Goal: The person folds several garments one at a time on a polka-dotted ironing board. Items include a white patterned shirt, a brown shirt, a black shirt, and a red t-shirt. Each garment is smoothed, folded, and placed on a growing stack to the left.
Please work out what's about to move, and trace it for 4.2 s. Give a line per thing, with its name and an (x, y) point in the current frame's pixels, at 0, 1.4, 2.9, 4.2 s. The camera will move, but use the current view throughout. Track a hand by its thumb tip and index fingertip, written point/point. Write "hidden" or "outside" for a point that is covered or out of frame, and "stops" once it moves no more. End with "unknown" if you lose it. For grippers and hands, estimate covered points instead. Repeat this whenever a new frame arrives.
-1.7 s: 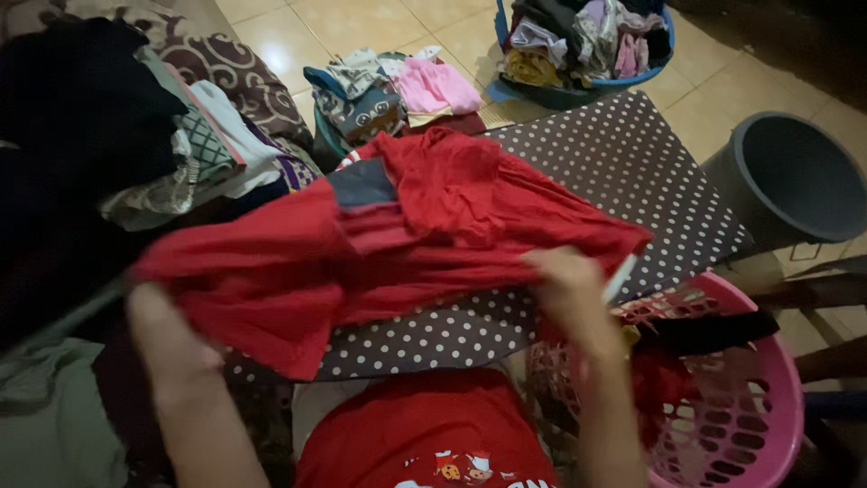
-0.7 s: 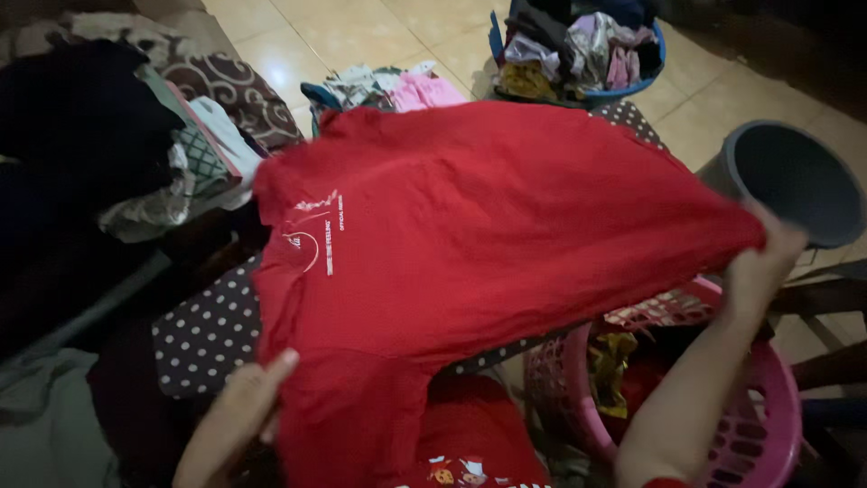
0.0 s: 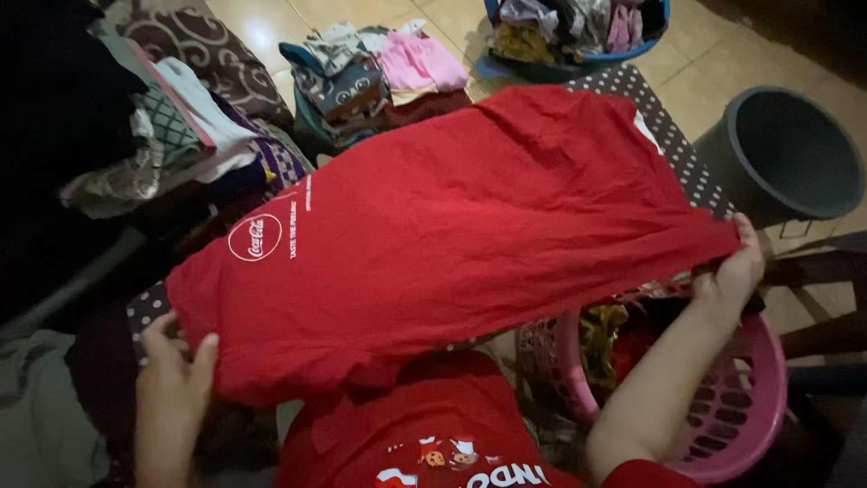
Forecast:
red t-shirt: (454, 237) (442, 234) (435, 241) (446, 227)
left hand: (204, 334)/(164, 315) (258, 281)/(228, 257) (281, 445)/(284, 427) (186, 342)/(169, 338)
right hand: (752, 228)/(743, 212) (527, 136)/(529, 115) (695, 264)/(717, 248) (723, 207)/(742, 198)

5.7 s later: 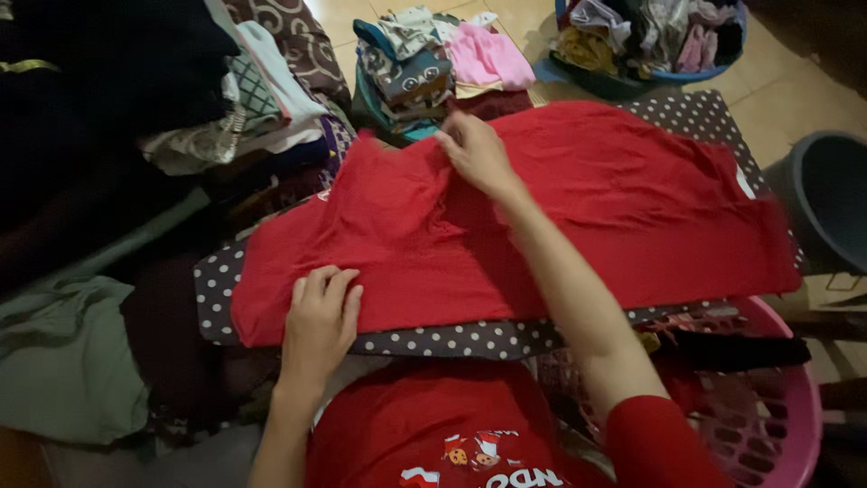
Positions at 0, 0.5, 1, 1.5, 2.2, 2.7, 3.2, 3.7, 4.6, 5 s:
red t-shirt: (522, 230) (539, 223) (519, 219) (523, 223) (512, 216) (525, 221) (524, 230) (521, 223) (501, 251) (485, 257)
left hand: (361, 287)/(354, 269) (336, 183)/(325, 180) (297, 303)/(277, 286) (288, 322)/(280, 313) (310, 215)/(316, 205) (334, 224)/(337, 200) (325, 232)/(327, 215) (301, 282)/(236, 258) (266, 352)/(260, 318) (289, 204)/(273, 204)
right hand: (429, 134)/(440, 133) (426, 157)/(444, 156) (347, 168)/(373, 161) (347, 148)/(361, 154) (364, 205)/(345, 194) (404, 306)/(410, 272) (421, 265)/(391, 237) (516, 273)/(527, 221) (737, 253)/(770, 251) (676, 167)/(696, 169)

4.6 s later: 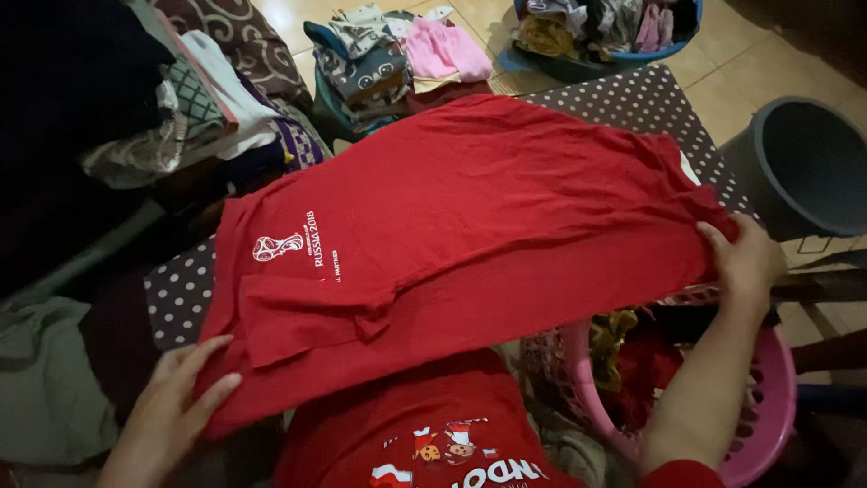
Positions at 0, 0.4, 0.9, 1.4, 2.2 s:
red t-shirt: (461, 244) (450, 251) (442, 254) (437, 235) (441, 233)
left hand: (228, 371)/(221, 337) (243, 219)/(230, 220) (265, 205)/(248, 199) (212, 166)/(210, 152) (236, 169)/(238, 164)
right hand: (699, 221)/(731, 216) (633, 141)/(654, 141) (585, 100)/(589, 101) (479, 103)/(473, 101) (654, 89)/(639, 78)

